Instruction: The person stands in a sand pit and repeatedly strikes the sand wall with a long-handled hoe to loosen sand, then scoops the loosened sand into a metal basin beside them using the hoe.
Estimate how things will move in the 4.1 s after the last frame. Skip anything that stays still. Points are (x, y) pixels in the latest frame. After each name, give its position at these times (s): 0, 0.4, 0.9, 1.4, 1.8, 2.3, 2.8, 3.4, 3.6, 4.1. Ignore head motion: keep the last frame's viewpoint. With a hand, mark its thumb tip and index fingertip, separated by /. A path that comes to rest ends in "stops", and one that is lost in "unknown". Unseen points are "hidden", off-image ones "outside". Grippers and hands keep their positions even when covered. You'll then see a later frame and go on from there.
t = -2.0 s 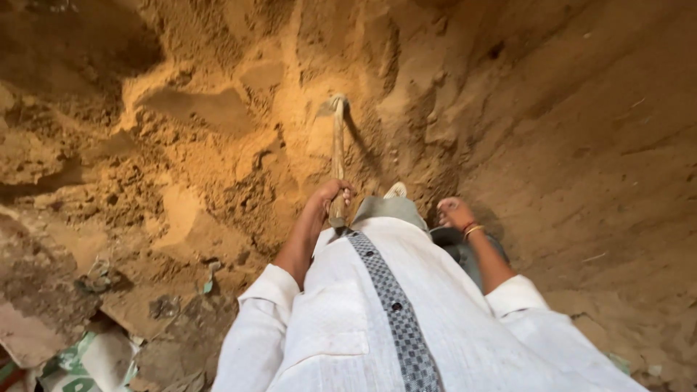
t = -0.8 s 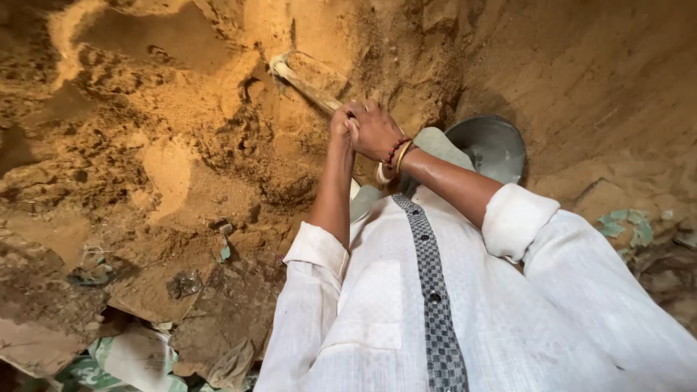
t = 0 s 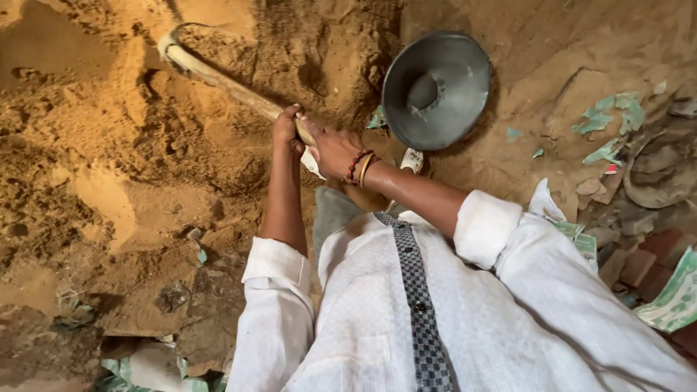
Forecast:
long-handled hoe: (237, 91) (309, 109) (338, 118) (344, 110) (312, 105) (308, 99) (305, 100) (322, 126) (353, 107) (364, 134)
gray metal basin: (436, 90) (436, 90) (436, 90) (436, 90) (439, 85) (493, 119) (524, 168) stops
left hand: (296, 103)/(296, 113) (351, 131)/(351, 136) (363, 146)/(361, 151) (357, 129)/(353, 133) (320, 118)/(318, 122) (315, 114)/(313, 112) (312, 111)/(310, 112) (330, 127)/(326, 124) (347, 118)/(348, 121) (372, 140)/(368, 141)
right hand: (312, 151)/(308, 117) (382, 172)/(380, 136) (478, 164)/(472, 166) (430, 152)/(427, 156) (437, 129)/(433, 123) (478, 161)/(477, 159) (485, 166)/(477, 163) (447, 158)/(426, 165) (445, 169)/(429, 171) (438, 205)/(436, 197)

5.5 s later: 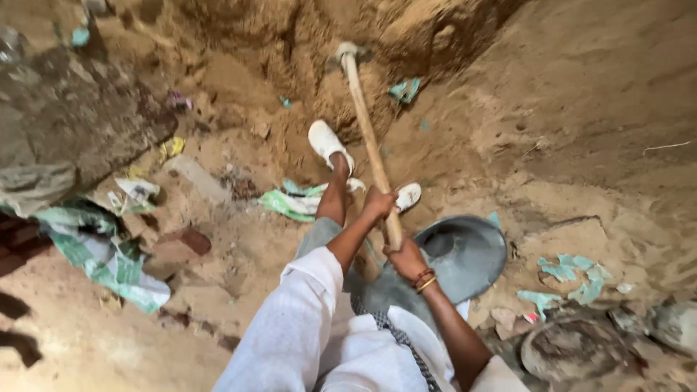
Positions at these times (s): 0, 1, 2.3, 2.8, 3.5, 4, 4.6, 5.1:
long-handled hoe: (368, 136) (422, 222) (323, 115) (353, 156) (414, 209) (429, 295) (421, 122) (382, 148)
left hand: (395, 193)/(389, 200) (423, 180)/(418, 191) (353, 132)/(347, 136) (383, 210)/(378, 216) (428, 200)/(424, 210) (449, 282)/(439, 292) (445, 118)/(427, 121) (399, 214)/(393, 215)
right hand: (383, 248)/(389, 231) (444, 348)/(449, 331) (345, 190)/(349, 173) (361, 251)/(364, 254) (439, 333)/(441, 325) outside (410, 203)/(423, 192) (374, 254)/(379, 252)

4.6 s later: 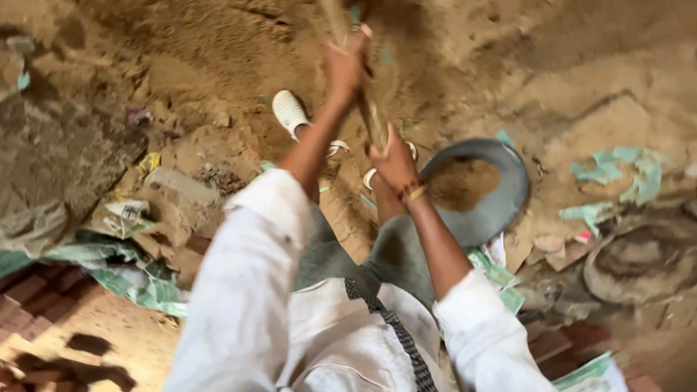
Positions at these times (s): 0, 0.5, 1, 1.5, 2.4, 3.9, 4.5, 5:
long-handled hoe: (343, 44) (335, 96) (354, 108) (414, 190) (440, 81) (446, 253) (426, 211) (308, 194)
left hand: (365, 28)/(353, 42) (374, 161)/(370, 165) (379, 138)/(379, 145) (411, 135)/(409, 145) (441, 111)/(437, 118) (473, 221)/(463, 227) (400, 124)/(392, 136) (230, 153)/(227, 165)
right hand: (365, 141)/(379, 126) (352, 210)/(359, 206) (349, 162)/(352, 165) (439, 298)/(443, 272) (406, 167)/(414, 158) outside/(430, 390) (502, 338)/(503, 323) (459, 236)/(446, 210)

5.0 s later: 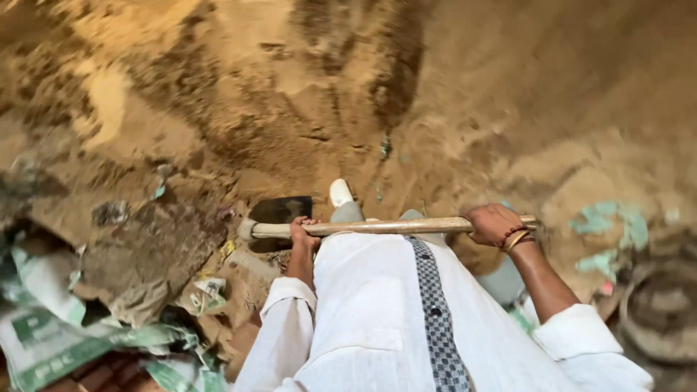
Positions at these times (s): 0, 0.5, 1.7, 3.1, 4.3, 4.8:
long-handled hoe: (365, 228) (339, 203) outside outside outside (257, 7)
left hand: (303, 215)/(302, 223) (298, 186)/(296, 193) outside (310, 31)/(309, 37) outside/(287, 4) (302, 78)/(299, 82)
right hand: (471, 228)/(459, 215) (448, 215)/(446, 206) outside outside outside (269, 67)/(279, 72)

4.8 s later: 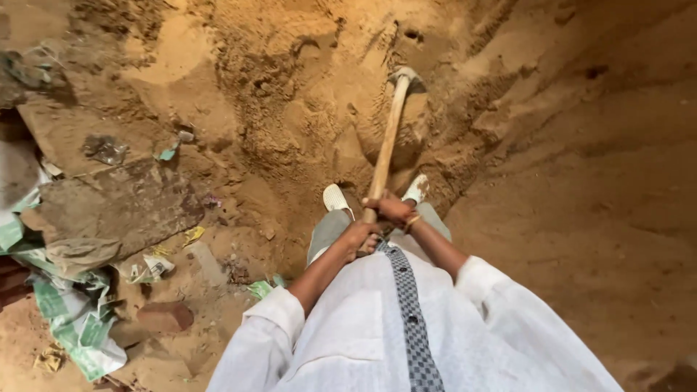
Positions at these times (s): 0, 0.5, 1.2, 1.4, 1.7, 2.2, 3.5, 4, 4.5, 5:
long-handled hoe: (388, 147) (380, 156) (440, 198) (498, 206) (435, 215) (404, 253) (336, 129) (396, 255) (494, 318) (444, 249)
left hand: (382, 229)/(377, 229) (338, 242)/(329, 230) (323, 257)/(324, 243) (372, 263)/(373, 256) (365, 277)/(365, 273) (388, 290)/(387, 292) (104, 107)/(111, 93) (264, 243)/(263, 230) (363, 307)/(365, 293) (374, 293)/(370, 291)
right hand: (363, 200)/(367, 204) (349, 187)/(349, 196) (406, 201)/(403, 204) (459, 205)/(455, 210) (375, 247)/(371, 251) (391, 270)/(386, 275) (396, 126)/(394, 126) (439, 244)/(439, 250) (520, 303)/(515, 308) (387, 264)/(384, 263)

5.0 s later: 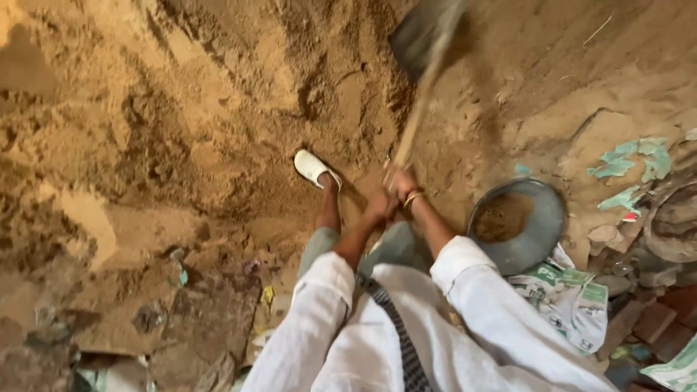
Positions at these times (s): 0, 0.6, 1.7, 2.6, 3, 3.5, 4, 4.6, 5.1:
long-handled hoe: (423, 98) (369, 142) (408, 164) (262, 179) (399, 215) (464, 162) (386, 134) (362, 172) (419, 171)
left hand: (401, 204)/(398, 205) (382, 208)/(378, 216) (319, 253)/(321, 253) (142, 315)/(143, 305) (291, 315)/(285, 302) (347, 287)/(344, 277) (386, 216)/(381, 214) (389, 218)/(389, 225) (444, 207)/(440, 211)
right hand: (392, 166)/(389, 168) (351, 178)/(355, 189) (453, 99)/(455, 112) (303, 108)/(318, 114) (442, 161)/(448, 164) (505, 88)/(512, 101) (372, 186)/(367, 187) (360, 202)/(360, 212) (413, 146)/(410, 157)

